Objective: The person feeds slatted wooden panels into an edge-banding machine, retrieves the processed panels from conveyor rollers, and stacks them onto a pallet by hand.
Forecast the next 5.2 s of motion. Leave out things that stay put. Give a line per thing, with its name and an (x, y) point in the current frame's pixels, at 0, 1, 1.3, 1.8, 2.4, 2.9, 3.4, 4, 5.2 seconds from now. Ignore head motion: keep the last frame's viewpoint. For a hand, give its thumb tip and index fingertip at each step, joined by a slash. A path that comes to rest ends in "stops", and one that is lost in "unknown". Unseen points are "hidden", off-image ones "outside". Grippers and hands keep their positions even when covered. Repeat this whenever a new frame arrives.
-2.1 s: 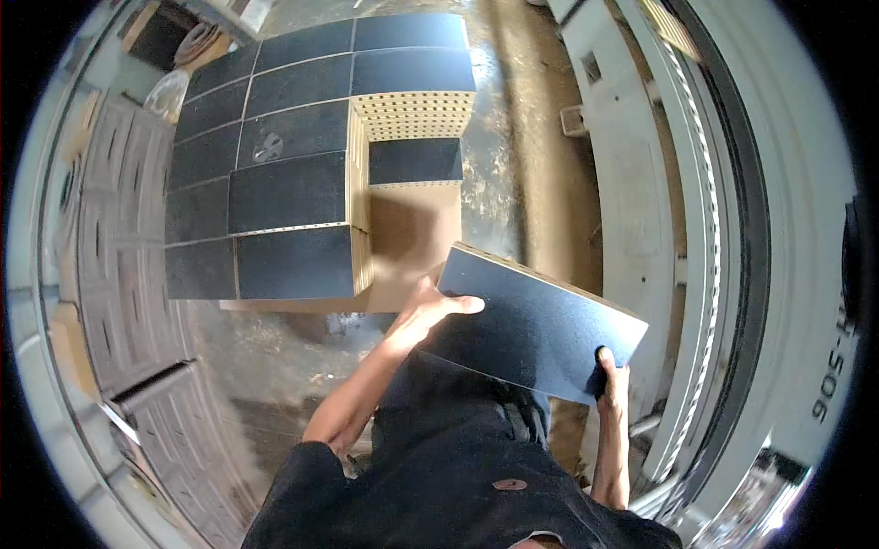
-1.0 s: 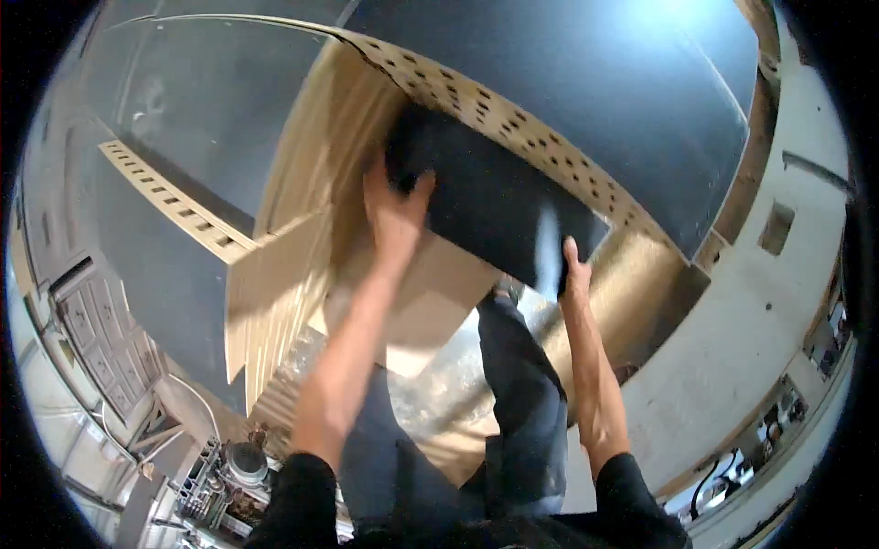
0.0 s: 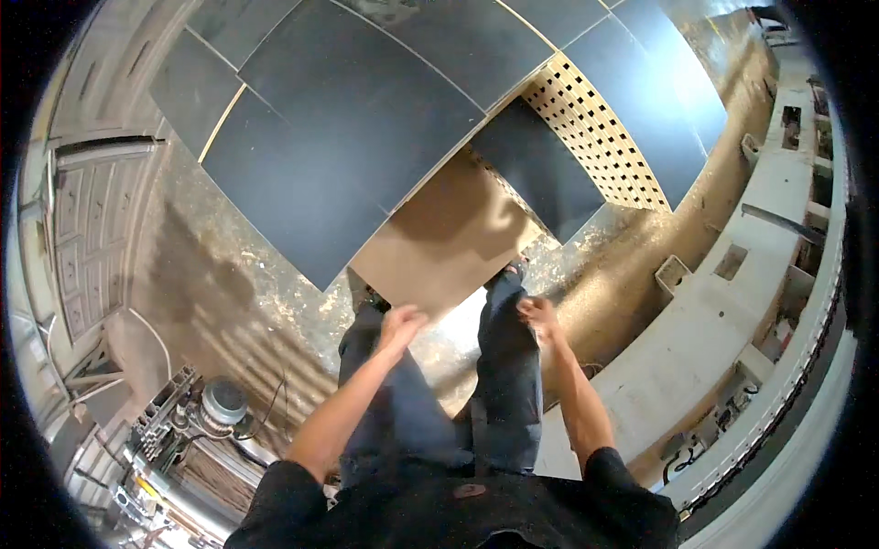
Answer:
left hand: (425, 318)/(419, 308) (406, 343)/(399, 325) (366, 340)/(364, 322) (305, 355)/(306, 344) (373, 453)/(384, 440) (439, 502)/(447, 492) (439, 497)/(448, 485) (419, 545)/(431, 536) outside
right hand: (518, 303)/(518, 308) (457, 226)/(456, 220) (502, 377)/(505, 370) (394, 474)/(401, 458) outside/(390, 548) outside outside outside outside

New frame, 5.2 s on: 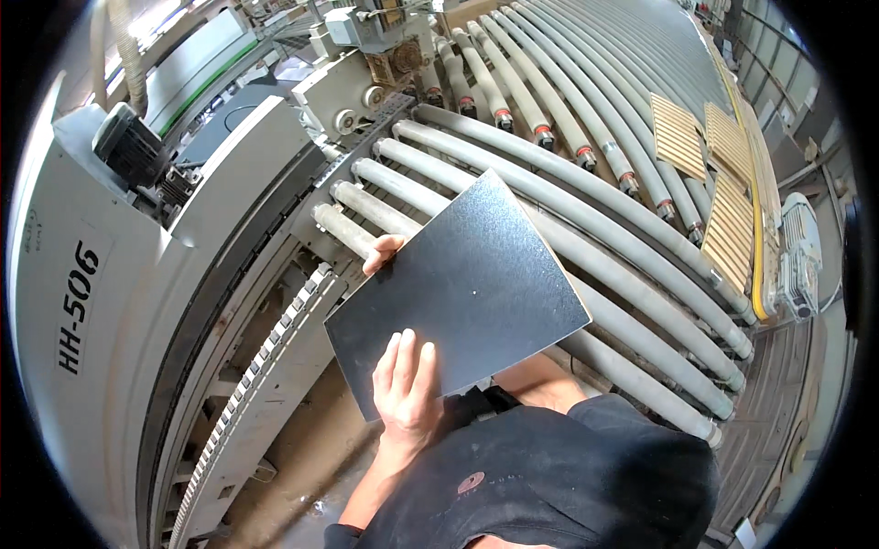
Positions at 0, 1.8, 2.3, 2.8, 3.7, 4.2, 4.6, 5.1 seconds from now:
slatted wooden panel with black back: (460, 295) (603, 275) (603, 275) (603, 275) (600, 297) (594, 298) (590, 301) (587, 300)
left hand: (448, 375)/(427, 345) (480, 365)/(476, 349) (474, 366)/(468, 354) (484, 363)/(479, 350) (490, 365)/(485, 353) stops
right hand: (432, 240)/(374, 241) (688, 229)/(713, 171) unknown

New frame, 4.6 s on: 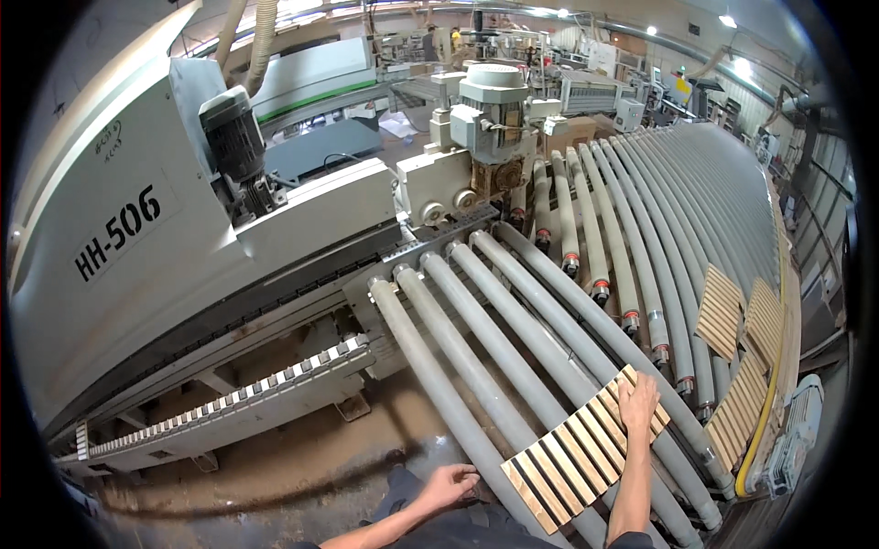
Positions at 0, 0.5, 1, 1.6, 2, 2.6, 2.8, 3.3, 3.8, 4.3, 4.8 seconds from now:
left hand: (479, 477)/(477, 470) (478, 476)/(475, 468) (480, 479)/(478, 472) (477, 481)/(474, 473) (474, 481)/(472, 473) (480, 482)/(477, 474) (483, 482)/(482, 475) (475, 476)/(476, 470) (461, 465)/(464, 457) (469, 468)/(473, 457) (452, 442)/(458, 429)
right hand: (624, 384)/(640, 375) (625, 382)/(640, 380) (626, 383)/(641, 380) (627, 382)/(643, 378) (628, 381)/(643, 377) (625, 383)/(641, 377) (630, 382)/(645, 376) (635, 389)/(651, 382) (628, 391)/(645, 383) (643, 384)/(657, 378) (638, 374)/(657, 365)

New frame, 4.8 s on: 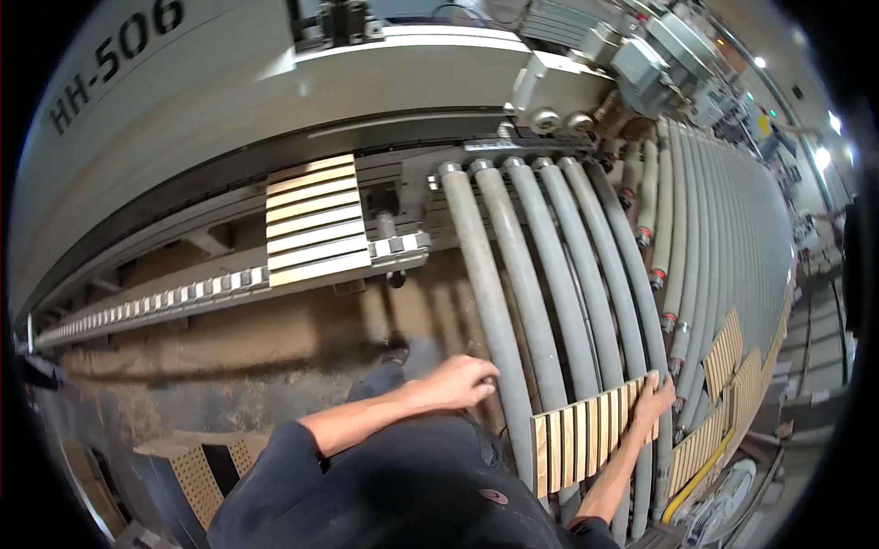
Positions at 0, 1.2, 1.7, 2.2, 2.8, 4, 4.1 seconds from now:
slatted wooden panel with black back: (596, 435) (631, 410) stops
slatted wooden panel with black back: (316, 220) (489, 181) (541, 182) (544, 231) (627, 346) (607, 427) (611, 432)
left hand: (490, 387)/(496, 372) (488, 233)/(484, 205) (529, 222)/(518, 183) (496, 238)/(498, 228) (488, 344)/(528, 337) (568, 393)/(572, 379) (582, 399)/(580, 391)
right hand: (653, 374)/(668, 374) (524, 211)/(540, 193) (566, 219)/(581, 211) (549, 273)/(549, 284) (638, 300)/(621, 267) (614, 450)/(618, 442) (613, 444)/(624, 444)

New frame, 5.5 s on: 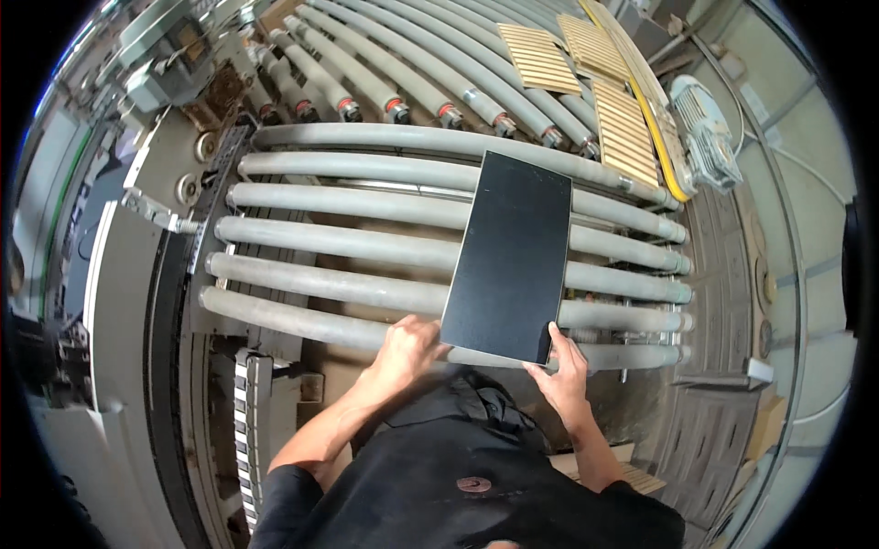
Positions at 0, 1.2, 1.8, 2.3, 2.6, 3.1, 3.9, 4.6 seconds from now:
slatted wooden panel with black back: hidden (160, 521) (160, 521) (160, 521) (149, 427) (129, 364) (168, 244) (172, 240)
left hand: (446, 346)/(443, 325) (481, 276)/(468, 256) (430, 302)/(420, 280) (279, 355)/(255, 344) (219, 409)/(194, 416) (255, 344)/(221, 344) (279, 240)/(244, 236) (273, 291)/(270, 283)
right hand: (528, 365)/(553, 324) (562, 261)/(562, 252) (563, 234)/(572, 206) (354, 247)/(343, 215) (275, 283)/(264, 252) (250, 300)/(236, 270) (282, 195)/(282, 171) (336, 245)/(342, 257)

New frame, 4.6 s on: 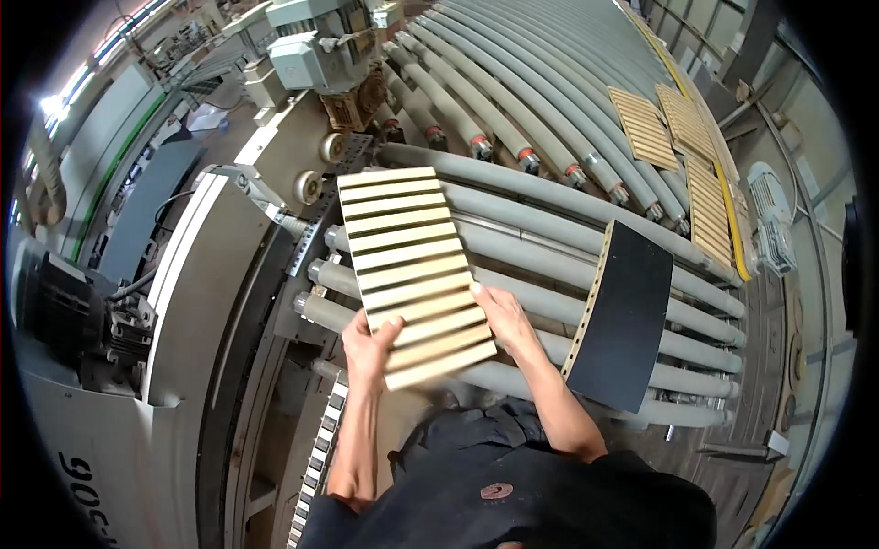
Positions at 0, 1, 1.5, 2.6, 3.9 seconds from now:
slatted wooden panel with black back: (412, 272) (741, 349) (698, 323) (719, 331) (663, 316)
left hand: (400, 319)/(392, 308) (487, 360)/(453, 307) (586, 332)/(570, 297) (562, 395)/(577, 322) (608, 300)/(592, 286)
right hand: (473, 286)/(467, 296) (591, 301)/(584, 287) (649, 327)/(646, 330) (603, 413)/(643, 367) (657, 323)/(654, 311)

